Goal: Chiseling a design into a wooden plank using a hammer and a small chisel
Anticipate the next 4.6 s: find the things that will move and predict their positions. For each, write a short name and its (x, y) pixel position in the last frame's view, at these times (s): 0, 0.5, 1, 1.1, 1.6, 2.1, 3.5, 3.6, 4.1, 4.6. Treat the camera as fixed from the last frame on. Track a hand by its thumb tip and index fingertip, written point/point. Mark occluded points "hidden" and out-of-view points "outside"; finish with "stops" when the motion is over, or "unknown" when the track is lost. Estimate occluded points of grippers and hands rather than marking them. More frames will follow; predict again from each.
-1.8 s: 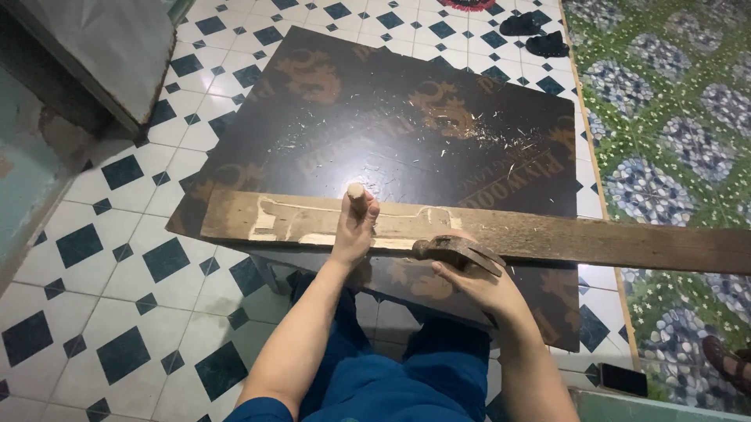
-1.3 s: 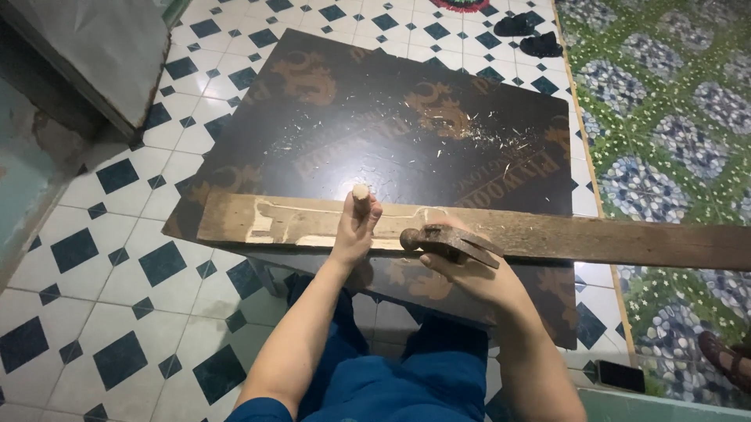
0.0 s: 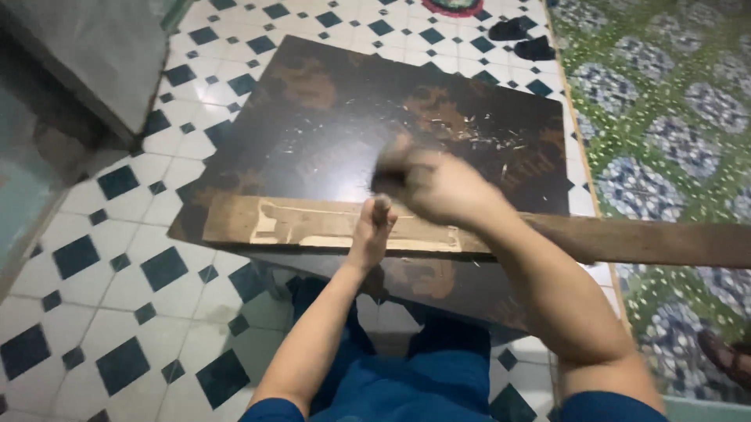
claw hammer with dark wooden handle: (401, 176) (407, 177) (405, 178) (410, 172) (417, 174) (427, 178) (442, 206) stops
small wooden-handled chisel: (380, 213) (378, 209) (377, 209) (376, 204) (385, 205) (394, 204) (328, 227) (339, 224) (344, 224) (345, 223)
left hand: (395, 210)/(386, 209) (397, 201)/(387, 199) (400, 214)/(386, 209) (396, 212)/(387, 206) (401, 217)/(389, 211) (409, 220)/(399, 213) (335, 222)/(332, 224) (352, 226)/(346, 227) (367, 221)/(354, 218) (372, 219)/(356, 217)
right hand: (388, 212)/(405, 207) (380, 200)/(401, 189) (382, 200)/(402, 179) (376, 194)/(401, 181) (386, 197)/(407, 183) (385, 194)/(408, 178) (409, 211)/(417, 208) (405, 212)/(415, 209) (404, 221)/(415, 212) (402, 223)/(413, 210)

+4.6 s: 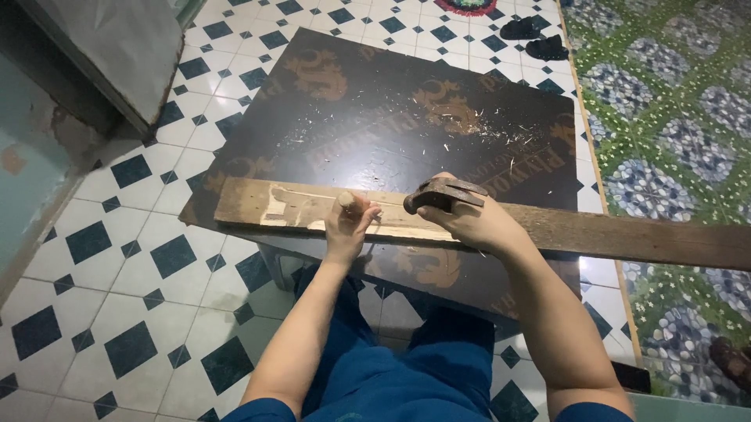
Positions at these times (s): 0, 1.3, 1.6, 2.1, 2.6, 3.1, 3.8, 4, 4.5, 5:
claw hammer with dark wooden handle: (447, 196) (433, 191) (425, 179) (400, 157) (411, 159) (471, 212) (459, 223) (457, 224) (442, 200) (432, 167)
small wooden-handled chisel: (353, 210) (362, 206) (368, 206) (377, 204) (384, 189) (352, 189) (357, 204) (357, 204) (367, 200) (387, 203)
left hand: (380, 206)/(365, 204) (389, 205)/(367, 210) (396, 207)/(371, 209) (410, 204)/(383, 209) (407, 184)/(388, 189) (367, 195)/(363, 176) (337, 202)/(366, 208) (339, 200)/(364, 208) (369, 201)/(381, 205) (363, 188)/(389, 211)
right hand: (410, 206)/(421, 196) (403, 207)/(409, 183) (391, 194)/(399, 180) (367, 175)/(391, 163) (386, 179)/(409, 166) (434, 218)/(458, 253) (435, 226)/(450, 259) (431, 224)/(448, 259) (410, 203)/(416, 200) (396, 177)/(406, 173)

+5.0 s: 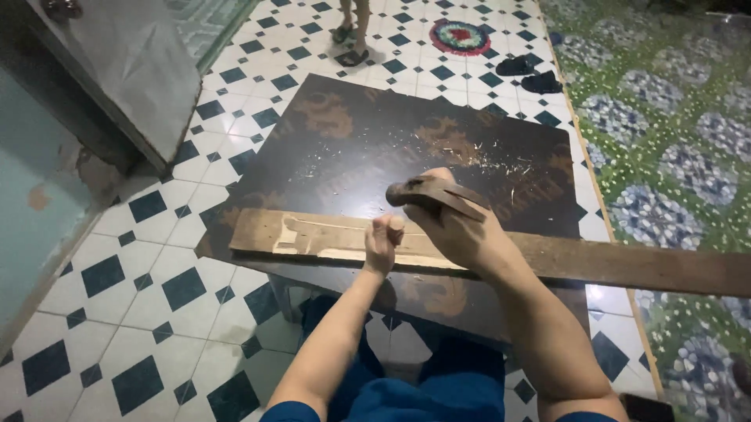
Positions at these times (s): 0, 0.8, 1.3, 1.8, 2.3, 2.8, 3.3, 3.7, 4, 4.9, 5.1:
claw hammer with dark wooden handle: (437, 196) (425, 209) (435, 200) (433, 207) (487, 215) (459, 195) (481, 250) (501, 270) (500, 273) (486, 277) (484, 277)
small wooden-handled chisel: (394, 231) (398, 230) (403, 235) (401, 231) (413, 227) (396, 224) (367, 215) (378, 221) (382, 222) (377, 213) (375, 212)
left hand: (372, 216)/(396, 238) (389, 214)/(400, 240) (381, 214)/(393, 240) (388, 215)/(399, 240) (399, 212)/(410, 238) (385, 204)/(394, 232) (380, 214)/(379, 208) (396, 227)/(390, 204) (397, 230)/(395, 206) (393, 218)/(381, 211) (390, 216)/(378, 215)
right hand: (403, 205)/(412, 202) (391, 221)/(405, 222) (403, 210)/(414, 208) (398, 219)/(408, 218) (424, 230)/(427, 224) (429, 209)/(435, 202) (455, 257)/(476, 285) (474, 275)/(484, 309) (478, 280)/(491, 313) (460, 284)/(468, 263) (461, 280)/(469, 263)

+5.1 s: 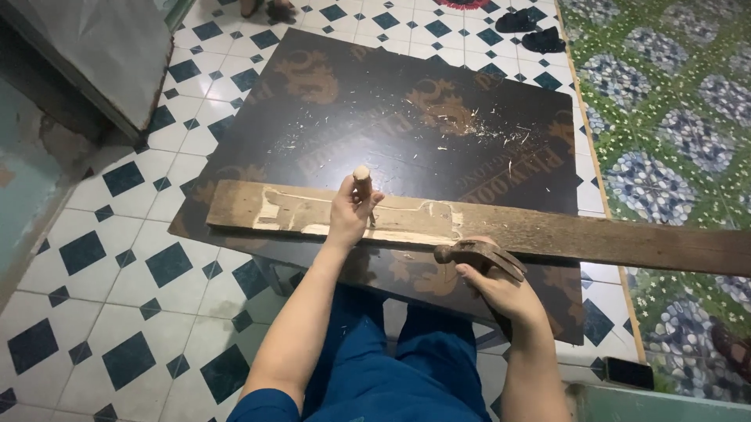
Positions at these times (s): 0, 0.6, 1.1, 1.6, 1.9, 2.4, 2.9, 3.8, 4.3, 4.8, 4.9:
claw hammer with dark wooden handle: (480, 259) (407, 139) (386, 156) (468, 208) (479, 229) (479, 234) (466, 235) (446, 192) (409, 214) (457, 221) (458, 227)
small wooden-handled chisel: (364, 189) (364, 190) (368, 188) (327, 194) (348, 200) (348, 203) (357, 201) (384, 217) (378, 221) (348, 181) (358, 187)
left hand: (380, 193)/(367, 191) (383, 194)/(367, 192) (388, 192)/(370, 188) (337, 184)/(322, 183) (345, 188)/(358, 204) (336, 188)/(354, 198) (362, 196)/(371, 203) (401, 217)/(395, 213) (396, 215)/(399, 216) (352, 174)/(362, 169) (348, 181)/(372, 183)
right hand: (455, 263)/(464, 243) (385, 174)/(390, 160) (368, 154)/(394, 178) (440, 204)/(445, 248) (452, 226)/(458, 268) (449, 231)/(459, 271) (444, 233)/(457, 275) (399, 205)/(402, 198) (386, 218)/(405, 220) (428, 223)/(437, 217) (426, 228)/(440, 246)

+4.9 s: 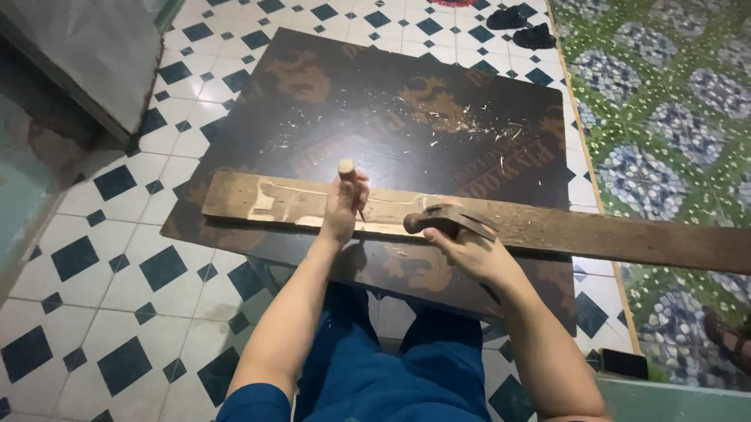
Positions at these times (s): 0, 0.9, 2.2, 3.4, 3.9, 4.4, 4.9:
claw hammer with dark wooden handle: (451, 222) (429, 178) (472, 219) (417, 155) (466, 194) (460, 213) (457, 221)
small wooden-handled chisel: (351, 185) (365, 194) (364, 183) (383, 189) (305, 172) (339, 187) (347, 188)
left hand: (340, 179)/(365, 180) (342, 184)/(368, 203) (358, 173)/(372, 177) (378, 188)/(392, 194) (269, 164)/(296, 160) (307, 176)/(348, 188) (314, 175)/(354, 192)
right hand: (418, 224)/(433, 241) (397, 194)/(410, 178) (440, 227)/(443, 212) (385, 184)/(396, 184) (422, 203)/(442, 225) (432, 215)/(442, 218) (422, 219)/(448, 258)

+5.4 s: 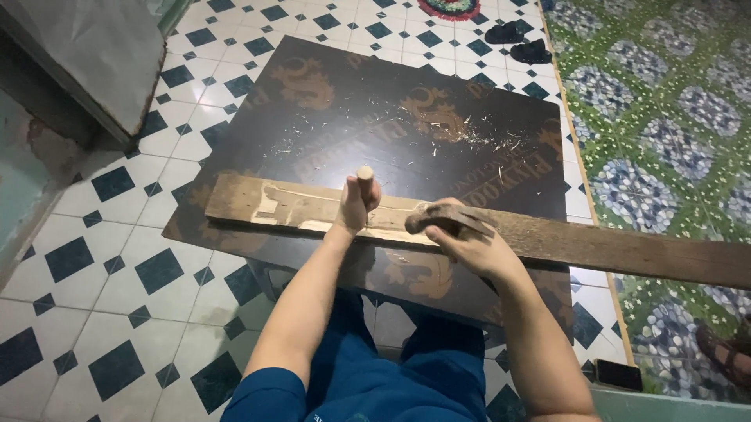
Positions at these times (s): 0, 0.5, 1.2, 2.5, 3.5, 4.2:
claw hammer with dark wooden handle: (451, 220) (436, 173) (485, 247) (441, 204) (439, 205) (453, 213)
small wooden-handled chisel: (366, 189) (384, 199) (413, 244) (325, 239) (314, 243) (347, 241)
left hand: (345, 176)/(371, 201) (359, 187)/(385, 211) (431, 271)/(415, 217) (335, 218)/(349, 232) (328, 217)/(338, 234) (369, 221)/(371, 224)
right hand: (425, 227)/(430, 208) (404, 182)/(407, 179) (454, 259)/(481, 265) (428, 209)/(434, 197) (429, 211)/(435, 200) (444, 216)/(451, 207)

